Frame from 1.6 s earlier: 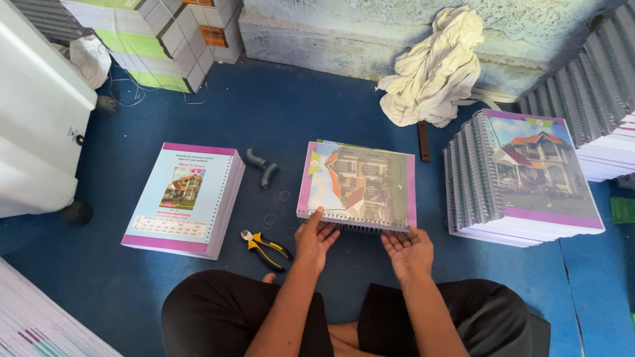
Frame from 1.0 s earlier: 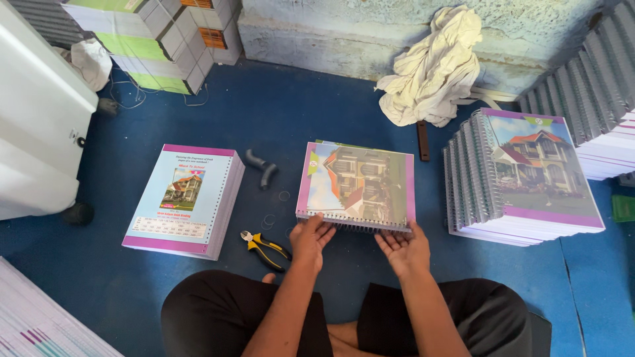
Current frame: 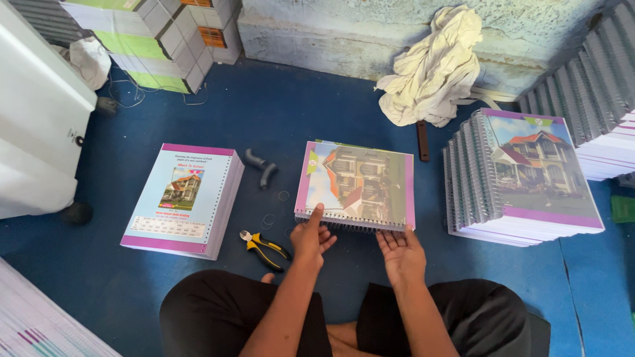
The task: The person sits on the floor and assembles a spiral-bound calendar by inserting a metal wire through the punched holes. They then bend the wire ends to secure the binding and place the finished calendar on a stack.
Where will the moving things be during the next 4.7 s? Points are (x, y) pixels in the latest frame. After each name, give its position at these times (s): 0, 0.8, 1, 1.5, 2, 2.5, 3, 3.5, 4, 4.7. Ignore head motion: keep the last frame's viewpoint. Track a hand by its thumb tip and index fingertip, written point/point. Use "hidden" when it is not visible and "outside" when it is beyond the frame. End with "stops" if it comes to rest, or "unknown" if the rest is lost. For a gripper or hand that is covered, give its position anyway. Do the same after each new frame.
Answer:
purple-edged spiral-bound calendar with house picture: (356, 185) (356, 186) (358, 185) (355, 185) (356, 185) (358, 184) (365, 186) (378, 194) (380, 229) (374, 237)
left hand: (320, 207)/(319, 222) (309, 202)/(316, 212) (309, 211)/(315, 210) (318, 208)/(318, 218) (319, 213)/(320, 212) (303, 206)/(309, 208) (311, 198)/(314, 188) (321, 196)/(315, 177) (321, 216)/(318, 201) (327, 231)/(320, 215)
right hand: (410, 226)/(398, 222) (412, 226)/(399, 226) (413, 223)/(400, 224) (413, 227)/(399, 223) (412, 222)/(397, 227) (412, 221)/(402, 221) (415, 231)/(422, 210) (437, 208)/(444, 191) (442, 231)/(447, 213) (414, 243)/(425, 226)

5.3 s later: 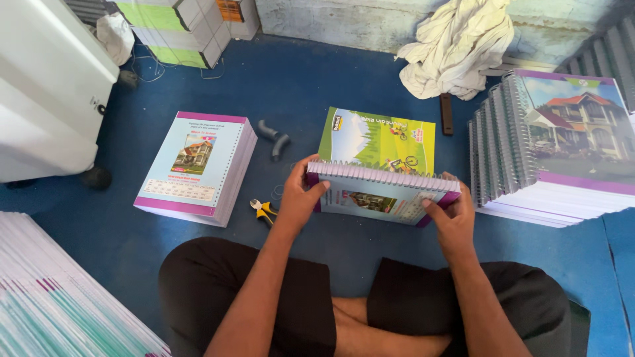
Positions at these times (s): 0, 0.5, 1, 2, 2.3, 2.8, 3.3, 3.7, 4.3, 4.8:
left hand: (327, 185)/(319, 156) (359, 190)/(363, 167) (443, 199)/(450, 182) (450, 194)/(451, 184) (445, 198)/(446, 182) (405, 182)/(399, 151) (322, 170)/(319, 139) (318, 170)/(319, 147) (323, 174)/(318, 155) (324, 178)/(322, 166)
right hand: (426, 200)/(442, 176) (427, 202)/(436, 186) (449, 207)/(449, 182) (456, 202)/(448, 187) (455, 201)/(450, 183) (443, 200)/(450, 181) (439, 197)/(455, 174) (441, 193)/(448, 172) (433, 190)/(436, 181) (418, 195)/(433, 161)

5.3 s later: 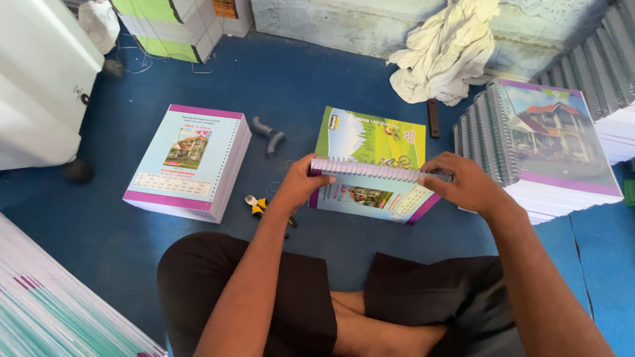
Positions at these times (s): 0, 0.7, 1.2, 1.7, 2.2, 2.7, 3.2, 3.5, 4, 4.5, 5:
left hand: (334, 180)/(332, 168) (333, 181)/(331, 168) (334, 182)/(331, 168) (333, 184)/(331, 168) (333, 186)/(331, 171) (333, 188)/(332, 171) (334, 187)/(332, 170) (334, 186)/(333, 170) (335, 185)/(334, 169) (339, 183)/(330, 162) (327, 175)/(316, 152)
right hand: (420, 183)/(422, 173) (377, 185)/(383, 160) (361, 179)/(366, 163) (345, 182)/(350, 165) (326, 185)/(331, 163) (320, 176)/(323, 164) (337, 180)/(341, 164) (367, 187)/(372, 167) (427, 192)/(433, 174) (418, 194)/(430, 181) (414, 189)/(430, 175)

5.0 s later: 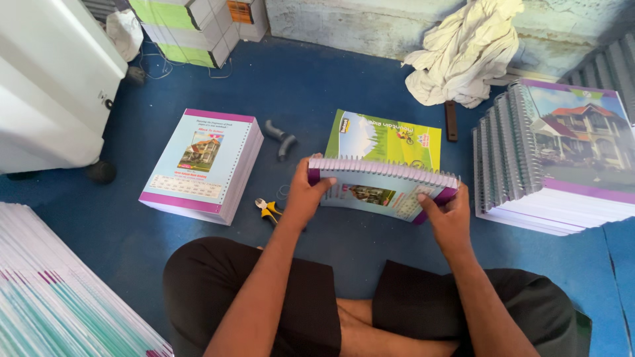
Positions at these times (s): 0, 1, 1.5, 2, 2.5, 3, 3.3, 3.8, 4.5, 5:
left hand: (332, 180)/(321, 157) (335, 182)/(325, 162) (357, 176)/(368, 155) (452, 197)/(468, 174) (459, 190)/(457, 185) (459, 189)/(462, 180) (461, 189)/(460, 179) (456, 183)/(456, 179) (456, 186)/(464, 178) (456, 188)/(465, 164)
right hand: (421, 196)/(439, 181) (423, 201)/(430, 190) (424, 202)/(432, 189) (438, 206)/(451, 182) (465, 196)/(459, 189) (467, 192)/(460, 185) (465, 187)/(459, 191) (467, 183)/(459, 192) (467, 178)/(458, 173) (468, 174)/(463, 178)

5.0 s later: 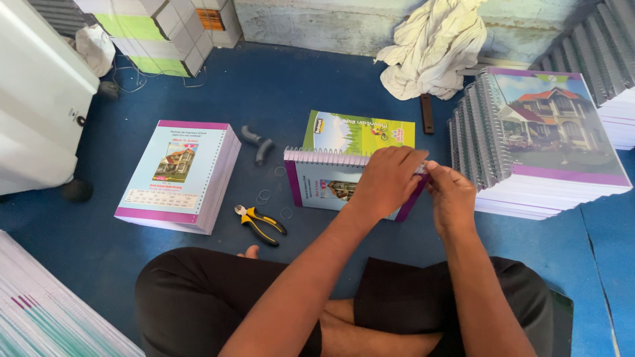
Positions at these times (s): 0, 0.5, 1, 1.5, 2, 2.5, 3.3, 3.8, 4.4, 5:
left hand: (419, 180)/(424, 156) (418, 183)/(419, 167) (417, 186)/(418, 170) (398, 182)/(407, 157) (387, 184)/(393, 161) (366, 178)/(378, 153) (293, 180)/(285, 151) (299, 176)/(296, 159) (308, 187)/(294, 159) (307, 180)/(300, 166)
right hand: (432, 166)/(428, 170) (429, 166)/(427, 174) (428, 167)/(426, 176) (411, 193)/(417, 173) (410, 192)/(414, 177) (409, 192)/(414, 177) (408, 191)/(411, 177) (405, 190)/(411, 179) (395, 195)/(408, 176) (395, 194)/(408, 184)

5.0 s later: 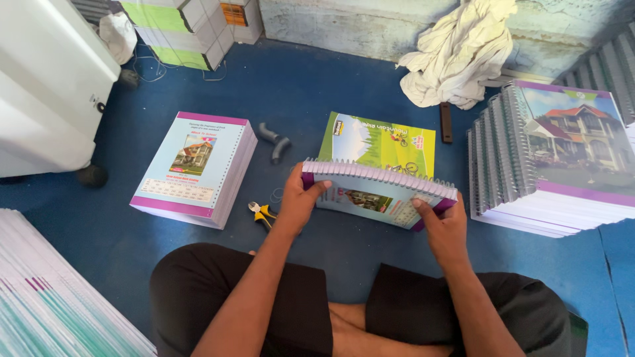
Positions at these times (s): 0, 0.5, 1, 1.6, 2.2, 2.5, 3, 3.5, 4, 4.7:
purple-edged spiral-bound calendar with house picture: (376, 194) (374, 193) (373, 194) (377, 197) (421, 180) (408, 191) (409, 194) (398, 212) (377, 195) (363, 193)
left hand: (328, 183)/(321, 168) (325, 178)/(303, 149) (374, 187)/(382, 165) (381, 186)/(382, 170) (427, 158)/(411, 136) (416, 167)/(394, 145) (380, 162)/(432, 133) (381, 189)/(399, 181) (357, 196)/(361, 180) (355, 186)/(359, 174)
right hand: (417, 203)/(430, 193) (412, 203)/(423, 190) (411, 205)/(420, 192) (431, 205)/(471, 187) (435, 206)/(419, 190) (426, 206)/(413, 192) (425, 205)/(405, 204) (405, 215)/(389, 213) (459, 194)/(435, 188) (410, 209)/(429, 182)

